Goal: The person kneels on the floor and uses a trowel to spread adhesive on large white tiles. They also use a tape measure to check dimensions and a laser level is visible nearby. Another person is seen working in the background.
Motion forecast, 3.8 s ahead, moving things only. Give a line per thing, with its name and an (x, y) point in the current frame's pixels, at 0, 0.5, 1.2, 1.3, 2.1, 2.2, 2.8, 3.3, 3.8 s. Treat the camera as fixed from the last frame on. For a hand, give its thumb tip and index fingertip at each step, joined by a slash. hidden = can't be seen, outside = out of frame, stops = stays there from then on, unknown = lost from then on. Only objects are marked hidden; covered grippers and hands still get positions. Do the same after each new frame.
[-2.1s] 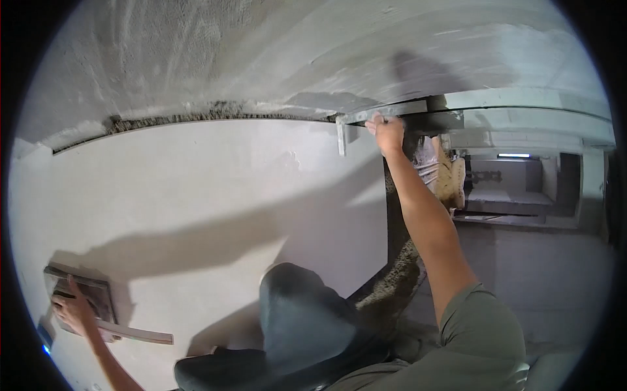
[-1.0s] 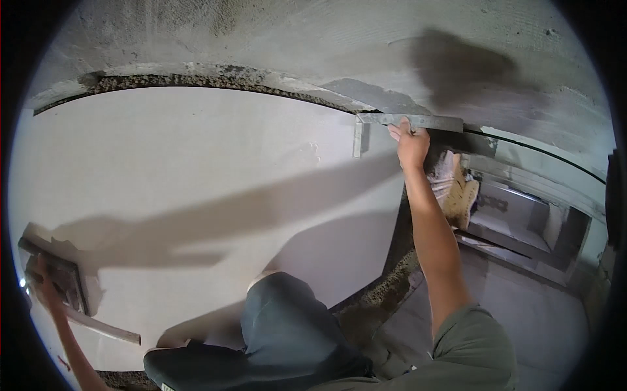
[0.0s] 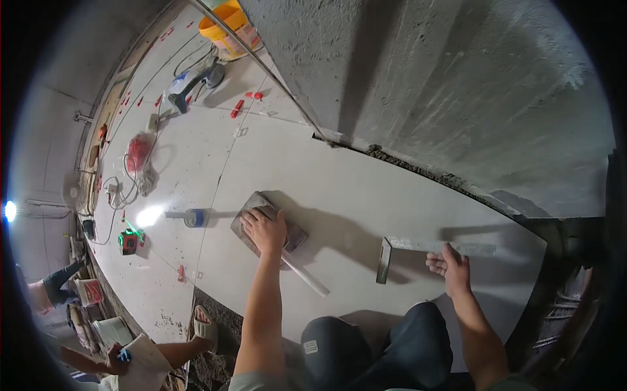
metal L-shaped try square: (426, 247) (492, 312) (474, 343) (475, 344) (506, 340) (502, 345) outside outside outside
left hand: (280, 213)/(248, 209) (315, 259)/(287, 249) (343, 330)/(344, 325) (343, 329)/(344, 324) (360, 346)/(360, 343) (387, 371)/(388, 357) outside outside outside
right hand: (448, 245)/(437, 250) (509, 318)/(502, 318) (472, 347)/(472, 352) (472, 349)/(472, 353) (511, 347)/(504, 348) (511, 356)/(502, 356) outside/(464, 390) outside outside

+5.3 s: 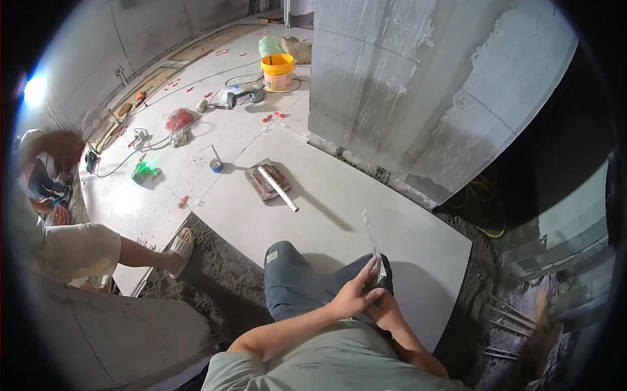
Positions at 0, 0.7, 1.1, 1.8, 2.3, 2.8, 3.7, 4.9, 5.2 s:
metal L-shaped try square: (375, 252) (378, 250) (372, 251) (403, 246) (383, 212) (270, 137) (230, 122) stops
blue-taped cup with upright ruler: (217, 165) (217, 165) (217, 165) (217, 165) (217, 165) (217, 165) (217, 165) (355, 180) (379, 212)
left hand: (382, 292)/(375, 258) (385, 298)/(376, 259) (384, 307)/(374, 264) (266, 260)/(251, 255) (262, 234)/(241, 232) (233, 194)/(214, 192) (234, 192)/(216, 192) (233, 194)/(215, 193) (230, 196)/(213, 193)
right hand: (361, 301)/(361, 291) (362, 301)/(364, 283) (371, 300)/(372, 288) (402, 284)/(401, 281) (398, 224)/(394, 224) (281, 145)/(280, 148) (225, 170)/(229, 160) (363, 182)/(366, 181) (389, 213)/(391, 211)

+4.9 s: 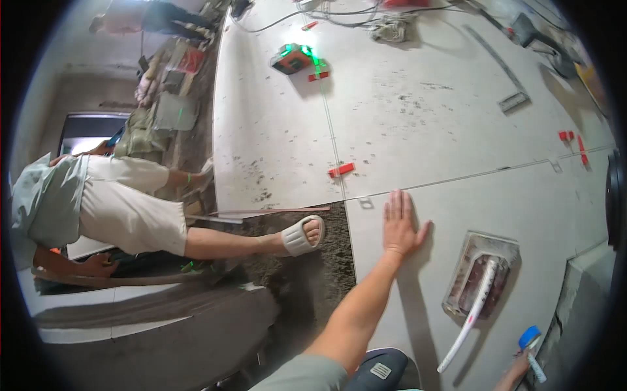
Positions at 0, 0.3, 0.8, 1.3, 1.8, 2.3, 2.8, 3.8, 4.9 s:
blue-taped cup with upright ruler: (530, 339) (495, 376) outside outside outside outside outside outside outside
left hand: (428, 221)/(404, 193) (423, 217)/(401, 191) (423, 265)/(411, 238) (363, 346)/(360, 335) (326, 347)/(322, 334) (330, 321)/(337, 308) (393, 346)/(407, 336) outside outside/(454, 388)
right hand: (531, 345)/(535, 341) (496, 383)/(501, 379) outside outside outside outside outside outside outside

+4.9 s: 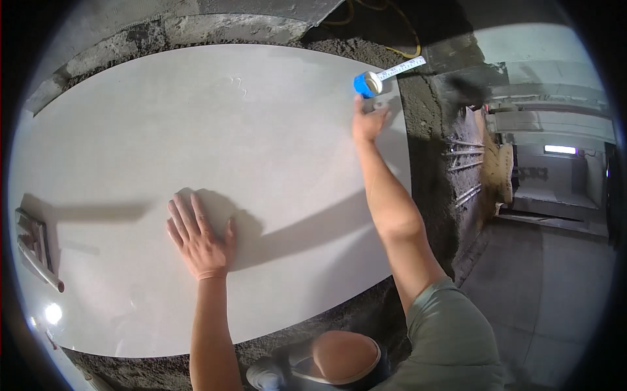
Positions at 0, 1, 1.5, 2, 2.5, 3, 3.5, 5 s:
blue-taped cup with upright ruler: (367, 84) (292, 68) (293, 64) (390, 92) (391, 86) (350, 172) (343, 165) (319, 187)
right hand: (355, 99)/(381, 99) (276, 78)/(308, 61) (276, 72)/(308, 57) (372, 87)/(393, 87) (377, 89)/(393, 87) (340, 183)/(363, 168) (333, 172)/(361, 161) (304, 191)/(326, 189)

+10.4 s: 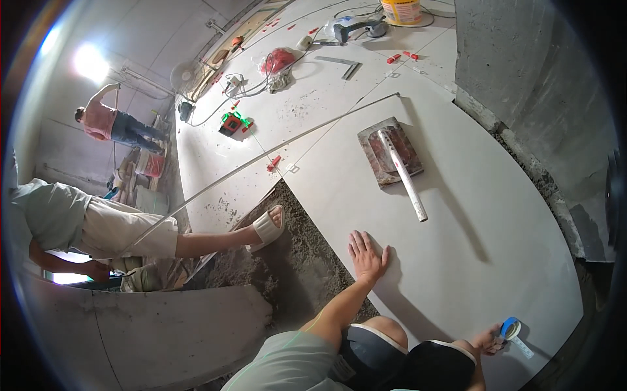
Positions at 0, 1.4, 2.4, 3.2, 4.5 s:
blue-taped cup with upright ruler: (510, 328) (510, 330) (514, 321) (501, 287) (343, 155)
right hand: (499, 324)/(506, 340) (499, 324)/(507, 341) (500, 321)/(512, 332) (490, 287)/(510, 286) (340, 166)/(350, 141)

